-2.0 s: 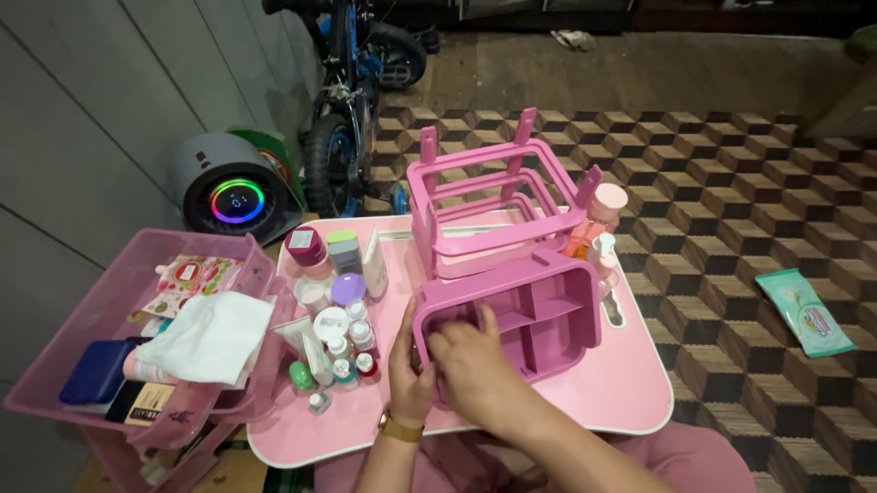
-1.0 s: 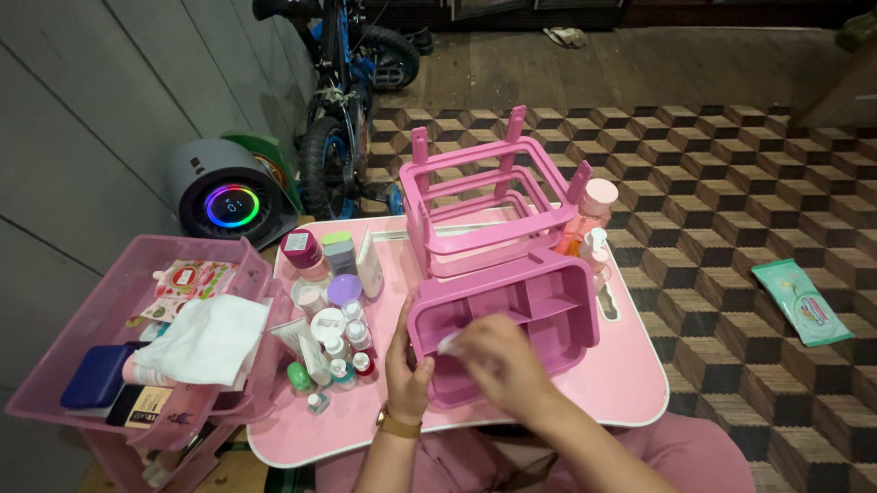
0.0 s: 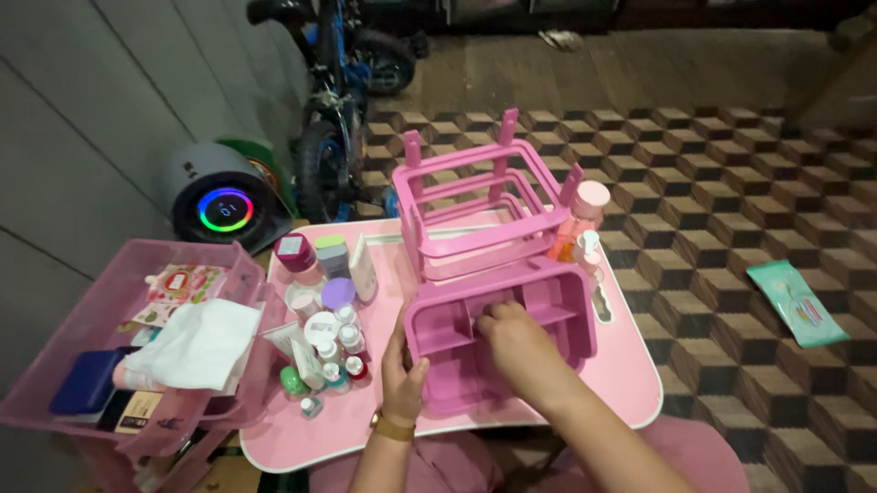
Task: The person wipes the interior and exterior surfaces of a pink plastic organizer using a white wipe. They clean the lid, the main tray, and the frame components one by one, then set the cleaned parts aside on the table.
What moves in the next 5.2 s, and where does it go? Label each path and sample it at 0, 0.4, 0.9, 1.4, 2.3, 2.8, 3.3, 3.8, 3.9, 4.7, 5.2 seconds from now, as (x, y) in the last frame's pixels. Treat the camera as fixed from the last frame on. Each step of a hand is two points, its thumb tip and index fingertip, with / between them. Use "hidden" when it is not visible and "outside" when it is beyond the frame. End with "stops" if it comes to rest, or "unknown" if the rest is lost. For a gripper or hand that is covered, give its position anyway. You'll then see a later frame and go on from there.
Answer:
pink divided organizer tray: (502, 337) (503, 332) (501, 327) (500, 329) (499, 327) (501, 328) (504, 332) (493, 321) (491, 321) (484, 321) (494, 323)
small crumpled white wipe: (478, 323) (435, 324) (435, 330) (435, 337) hidden hidden (519, 336) (474, 315) (470, 327) (471, 352) (472, 366)
right hand: (492, 337)/(477, 326) (465, 343)/(450, 330) (430, 366)/(417, 343) (461, 349)/(450, 331) (440, 368)/(433, 352) (461, 357)/(459, 338) (512, 347)/(517, 336) (498, 326)/(484, 312) (500, 337)/(481, 322) (496, 380)/(479, 370) (490, 383)/(484, 366)

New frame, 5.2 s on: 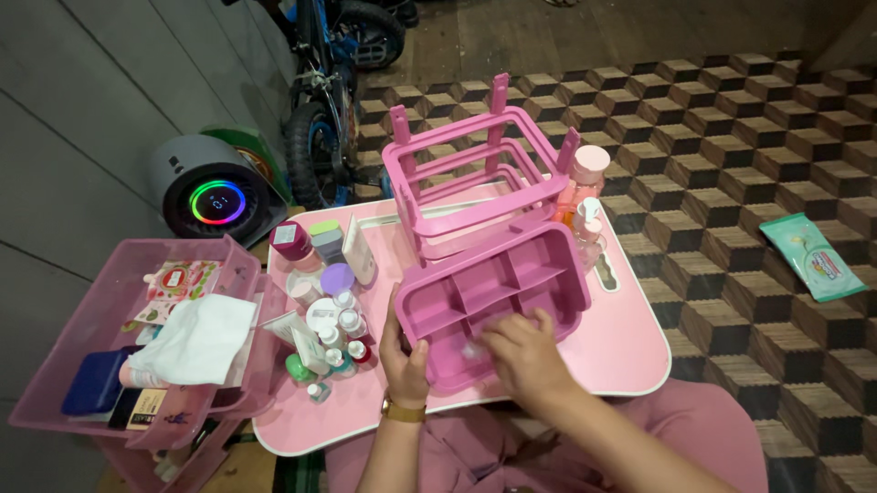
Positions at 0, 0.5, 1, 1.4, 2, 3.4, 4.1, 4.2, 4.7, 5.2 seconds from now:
pink divided organizer tray: (492, 305) (493, 307) (485, 306) (484, 304) (480, 300) (483, 306) (487, 309) (490, 310) (495, 315) (503, 322)
small crumpled white wipe: (473, 349) (435, 343) (440, 379) (445, 343) (443, 373) hidden (487, 327) (489, 290) (476, 293) (516, 327)
right hand: (491, 365)/(485, 349) (457, 364)/(444, 331) (457, 398)/(447, 379) (470, 360)/(457, 345) (456, 398)/(442, 377) (491, 341)/(476, 310) (519, 342)/(495, 334) (513, 318)/(497, 303) (491, 326)/(476, 309) (538, 342)/(522, 322)

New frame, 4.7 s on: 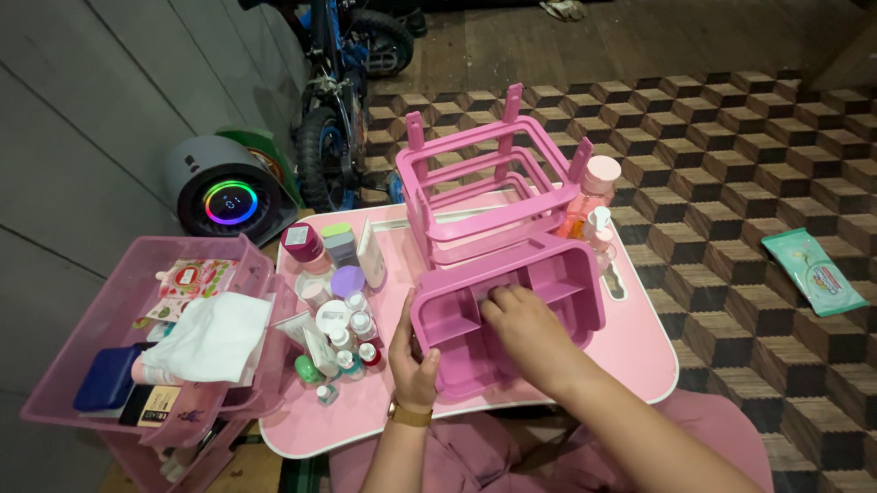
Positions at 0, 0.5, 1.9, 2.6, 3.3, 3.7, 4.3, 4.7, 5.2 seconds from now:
pink divided organizer tray: (507, 318) (514, 327) (682, 314) (696, 329) stops
small crumpled white wipe: (486, 296) (527, 330) (732, 364) (744, 295) hidden hidden hidden (662, 253) (533, 313)
single pink organizer frame: (489, 173) (489, 173) (489, 173) (489, 173) (489, 173) (489, 173) (493, 163) (465, 187) (447, 251)
stacked pink organizer frames: (485, 211) (485, 211) (485, 211) (485, 211) (485, 211) (485, 211) (489, 198) (463, 215) (445, 273)
bunch of pink and orange toiletry bottles: (593, 218) (593, 218) (593, 218) (605, 201) (598, 202) (601, 199) (600, 197) (581, 200) (581, 200)
left hand: (440, 348)/(413, 292) (442, 351)/(422, 294) (519, 257)/(501, 225) (608, 256)/(578, 208) (616, 251)/(588, 205) (610, 249)/(572, 204) (555, 244)/(546, 204) (489, 270)/(482, 245) (518, 348)/(508, 321)
right hand: (501, 330)/(486, 312) (549, 346)/(534, 326) (746, 331)/(755, 331) (719, 299)/(772, 276) (603, 257)/(604, 192) (612, 246)/(604, 185) (620, 248)/(632, 185) (655, 269)/(656, 247) (501, 321)/(520, 275)

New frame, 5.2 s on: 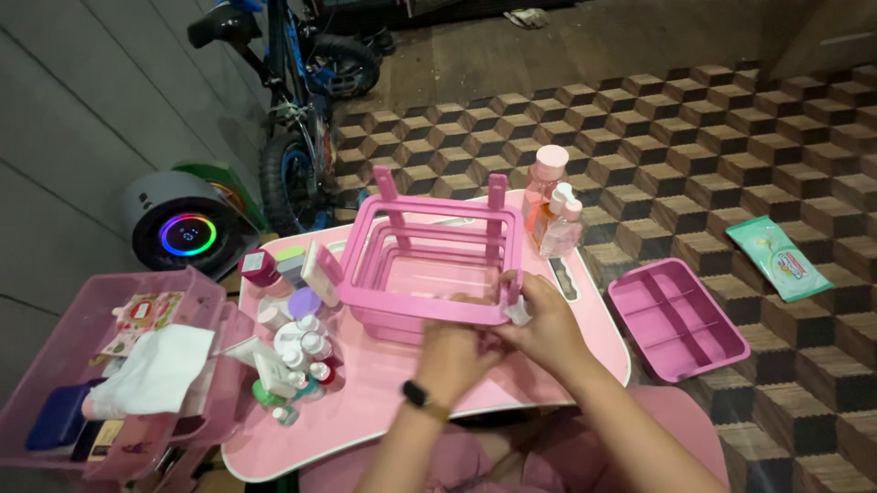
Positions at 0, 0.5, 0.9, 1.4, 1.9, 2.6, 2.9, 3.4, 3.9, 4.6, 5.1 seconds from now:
small crumpled white wipe: (518, 311) (531, 290) (550, 294) (394, 295) (383, 287) (402, 326) (458, 390) (468, 418) (466, 296) (507, 277) (497, 276)
single pink organizer frame: (432, 257) (437, 248) (450, 245) (448, 244) (435, 239) (434, 226) (489, 301) (501, 338) (504, 337) stops
stacked pink organizer frames: (432, 279) (438, 276) (452, 271) (454, 269) (455, 266) (435, 235) stops
left hand: (507, 345)/(495, 321) (521, 333)/(511, 302) (523, 333)/(503, 306) (386, 298)/(360, 266) (377, 289)/(372, 269) (386, 274)/(368, 255) (389, 280)/(355, 261) (435, 335)/(418, 307) (438, 336)/(426, 307) (439, 337)/(426, 309) (448, 337)/(428, 314)
right hand: (488, 321)/(503, 276) (507, 299)/(516, 263) (519, 307)/(547, 241) (386, 312)/(376, 247) (378, 295)/(369, 246) (407, 318)/(378, 285) (474, 389)/(426, 351) (464, 436)/(445, 383) (475, 294)/(477, 287) (499, 287)/(501, 289) (494, 282)/(499, 272)

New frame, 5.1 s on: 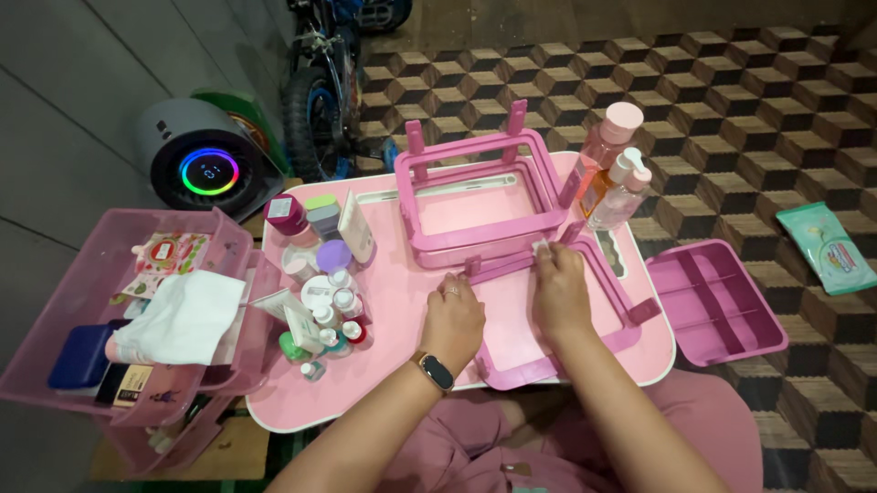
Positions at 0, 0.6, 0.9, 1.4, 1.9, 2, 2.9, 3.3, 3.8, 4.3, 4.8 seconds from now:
small crumpled white wipe: (540, 248) (503, 262) (550, 239) (549, 242) (593, 236) (595, 235) hidden hidden hidden (499, 354) (546, 369)
left hand: (479, 307)/(460, 282) (478, 306)/(460, 281) (473, 305)/(459, 279) (480, 317)/(461, 272) (480, 316)/(463, 272) (480, 315)/(463, 273) (476, 322)/(457, 274) (485, 339)/(441, 263) (489, 356)/(458, 266) (490, 353)/(469, 280) (495, 350)/(467, 279)
right hand: (537, 254)/(542, 244) (508, 281)/(502, 261) (536, 265)/(539, 242) (523, 287)/(541, 243) (556, 280)/(591, 244) (555, 276)/(587, 239) (486, 324)/(468, 285) (485, 327)/(461, 304) (489, 320)/(471, 288) (521, 367)/(492, 343) (552, 407)/(535, 370)

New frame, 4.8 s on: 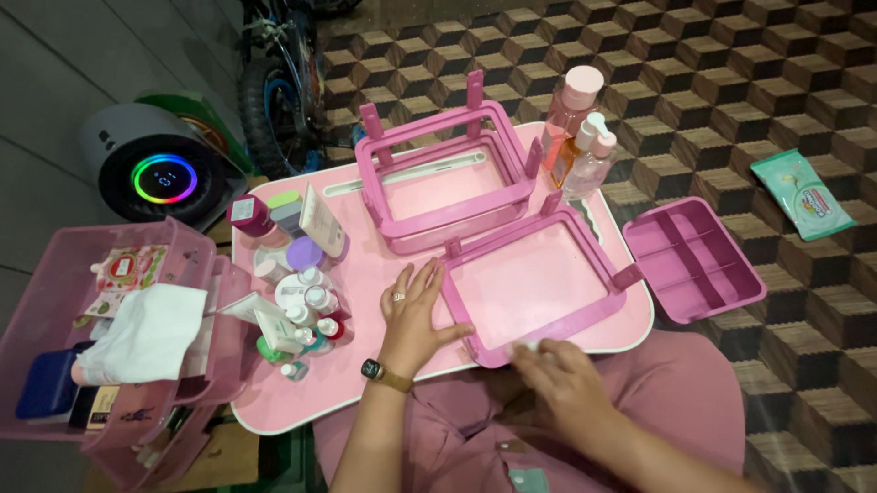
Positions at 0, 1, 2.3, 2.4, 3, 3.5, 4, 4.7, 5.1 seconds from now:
small crumpled white wipe: (525, 349) (582, 311) (552, 365) (536, 381) (474, 305) (449, 294) (476, 282) (515, 247) (486, 279)
single pink organizer frame: (533, 286) (529, 288) (553, 275) (575, 287) (470, 207) (449, 203) (434, 203) (428, 203) (426, 200)
left hand: (474, 334)/(440, 265) (468, 329)/(440, 262) (474, 252)/(482, 216) (500, 250)/(508, 211) (431, 280)/(452, 281) (409, 272)/(426, 280) (399, 277)/(417, 282) stops
right hand: (534, 386)/(514, 351) (554, 374)/(569, 307) (558, 392)/(553, 374) (545, 404)/(537, 387) (497, 337)/(477, 315) (472, 320)/(453, 301) (484, 317)/(469, 294) (508, 282)/(512, 244) (492, 301)/(483, 280)

